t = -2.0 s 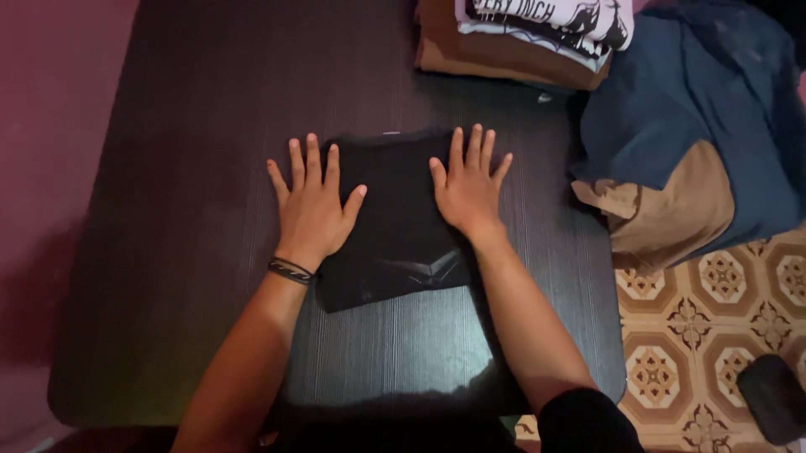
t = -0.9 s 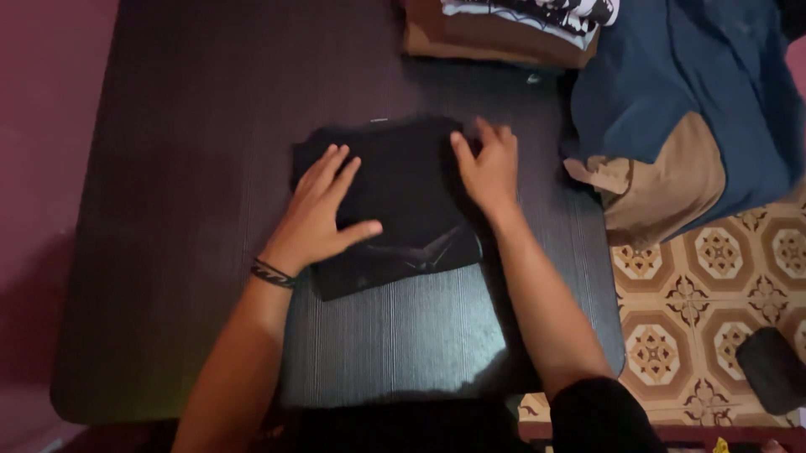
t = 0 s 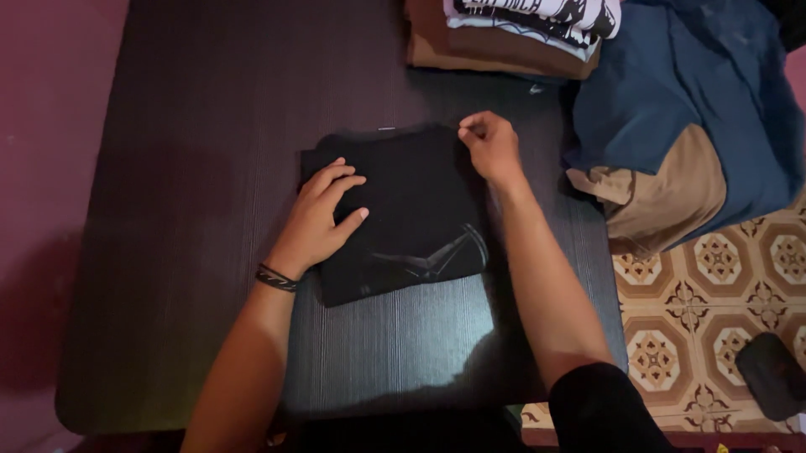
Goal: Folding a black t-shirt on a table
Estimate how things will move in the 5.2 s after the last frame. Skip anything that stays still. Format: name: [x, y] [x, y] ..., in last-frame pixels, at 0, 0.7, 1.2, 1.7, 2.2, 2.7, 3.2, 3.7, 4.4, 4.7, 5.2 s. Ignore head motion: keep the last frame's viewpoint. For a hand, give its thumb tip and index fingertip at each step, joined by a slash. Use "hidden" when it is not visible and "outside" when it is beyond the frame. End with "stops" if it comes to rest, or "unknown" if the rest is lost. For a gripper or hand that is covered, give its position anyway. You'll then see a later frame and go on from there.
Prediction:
left hand: [365, 212]/[364, 180] [371, 208]/[360, 169] [374, 211]/[348, 163] [334, 182]/[300, 150] [335, 178]/[301, 153] [371, 201]/[345, 153] [396, 270]/[366, 182] [411, 307]/[396, 225] [406, 298]/[396, 227] [382, 318]/[380, 232] [331, 185]/[305, 147]
right hand: [460, 132]/[464, 123] [405, 167]/[416, 135] [419, 169]/[440, 133] [352, 313]/[352, 242] [398, 253]/[410, 195] [418, 197]/[428, 158] [428, 175]/[443, 136] [401, 269]/[402, 223] [419, 270]/[432, 220] [450, 266]/[473, 216] [342, 315]/[338, 254]

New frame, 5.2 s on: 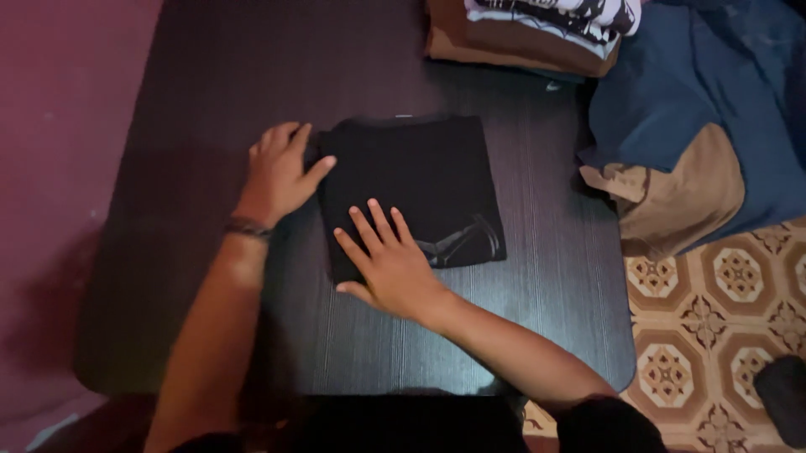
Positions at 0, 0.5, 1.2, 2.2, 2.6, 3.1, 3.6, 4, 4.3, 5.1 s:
black folded t-shirt: [409, 195] [400, 195] [328, 199] [378, 194] [378, 194] [378, 194] [369, 197] [380, 194] stops
left hand: [333, 165]/[309, 128] [326, 142]/[304, 127] [346, 56]/[341, 22] [349, 172]/[330, 125] [317, 160]/[293, 133] [300, 153]/[289, 123] [298, 152]/[286, 130] [299, 162]/[291, 139] [298, 166]/[290, 146] [306, 170]/[295, 151]
right hand: [337, 289]/[336, 230] [333, 274]/[331, 239] [438, 225]/[430, 219] [454, 212]/[478, 191] [377, 193]/[381, 155] [329, 138]/[321, 103] [313, 138]/[312, 130] [339, 131]/[337, 109] [362, 148]/[355, 134] [375, 147]/[366, 135]

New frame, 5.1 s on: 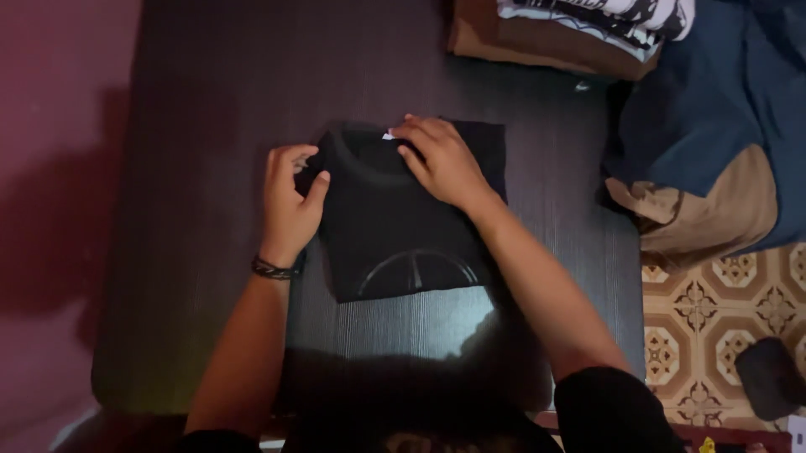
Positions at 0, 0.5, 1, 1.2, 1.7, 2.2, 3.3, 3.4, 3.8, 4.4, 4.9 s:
left hand: [324, 171]/[313, 150] [323, 175]/[313, 157] [322, 175]/[312, 159] [320, 172]/[313, 157] [318, 165]/[312, 152] [328, 169]/[317, 151] [318, 168]/[306, 155] [317, 166]/[306, 154] [320, 168]/[309, 156] [386, 258]/[361, 172] [384, 264]/[360, 171]
right hand: [399, 149]/[390, 135] [399, 153]/[392, 140] [398, 155]/[392, 142] [400, 155]/[392, 140] [397, 150]/[390, 136] [400, 148]/[392, 134] [403, 152]/[396, 138] [403, 151]/[398, 137] [401, 155]/[395, 144] [369, 224]/[367, 179] [457, 208]/[479, 158]

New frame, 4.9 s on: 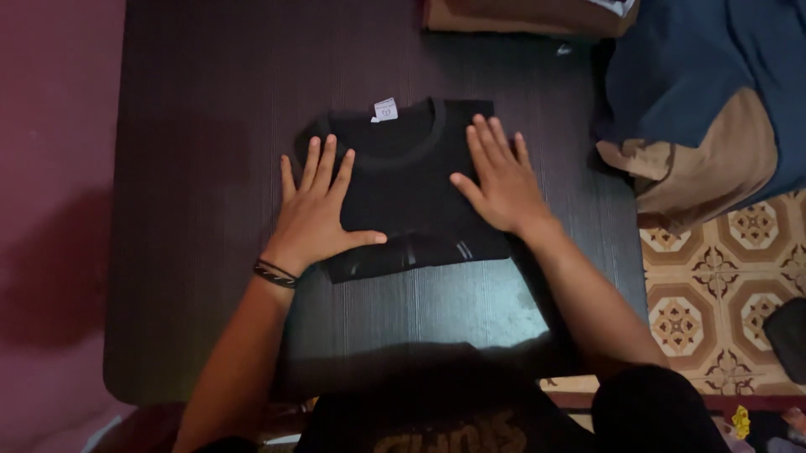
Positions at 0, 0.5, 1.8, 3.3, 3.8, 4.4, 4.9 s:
left hand: [384, 240]/[352, 151] [394, 276]/[367, 182] [386, 187]/[348, 139] [375, 168]/[371, 132] [374, 170]/[381, 142] [376, 185]/[323, 131] [382, 193]/[325, 129]
right hand: [452, 179]/[469, 128] [399, 251]/[399, 196] [411, 176]/[422, 127] [396, 185]/[380, 164] [406, 173]/[411, 122] [404, 220]/[410, 163] [462, 196]/[478, 147]

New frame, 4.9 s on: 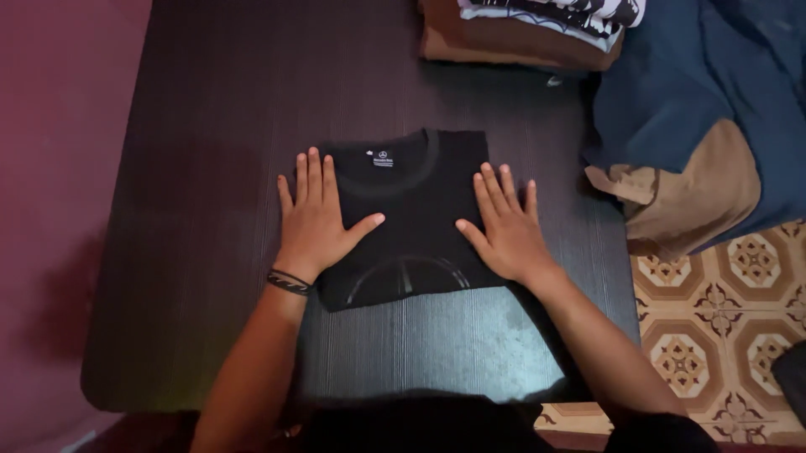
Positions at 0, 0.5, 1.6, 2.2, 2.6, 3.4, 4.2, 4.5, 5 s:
left hand: [381, 220]/[328, 159] [364, 194]/[315, 151] [362, 202]/[315, 155] [394, 279]/[357, 187] [387, 299]/[357, 192] [398, 295]/[359, 220] [381, 328]/[370, 234] [378, 315]/[372, 239] [336, 202]/[286, 179]
right hand: [459, 224]/[475, 177] [441, 238]/[448, 190] [441, 241]/[447, 194] [427, 259]/[435, 202] [422, 271]/[431, 210] [424, 263]/[434, 206] [440, 298]/[440, 233] [448, 297]/[439, 242] [481, 193]/[505, 180]

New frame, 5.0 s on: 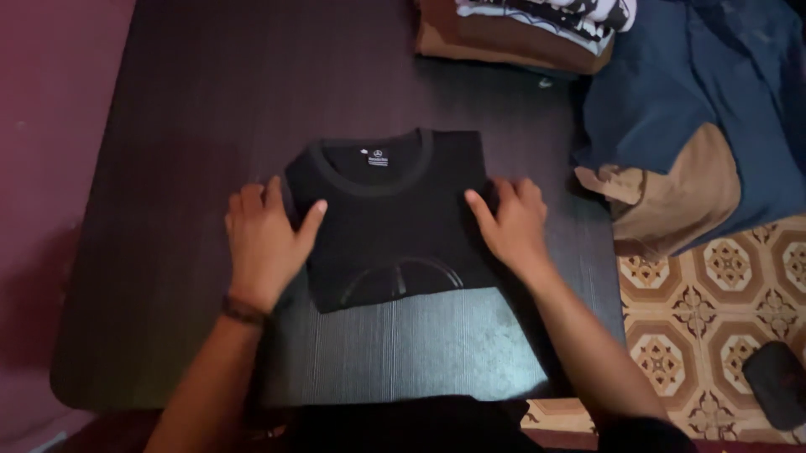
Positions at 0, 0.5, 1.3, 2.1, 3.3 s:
black folded t-shirt: [394, 216] [395, 216] [393, 222] [408, 225] outside
left hand: [326, 206]/[276, 181] [331, 191]/[300, 175] [319, 189]/[308, 157] [340, 161]/[344, 165] outside
right hand: [470, 198]/[493, 185] [457, 187]/[476, 177] [453, 178]/[458, 166] [479, 187]/[472, 170] outside

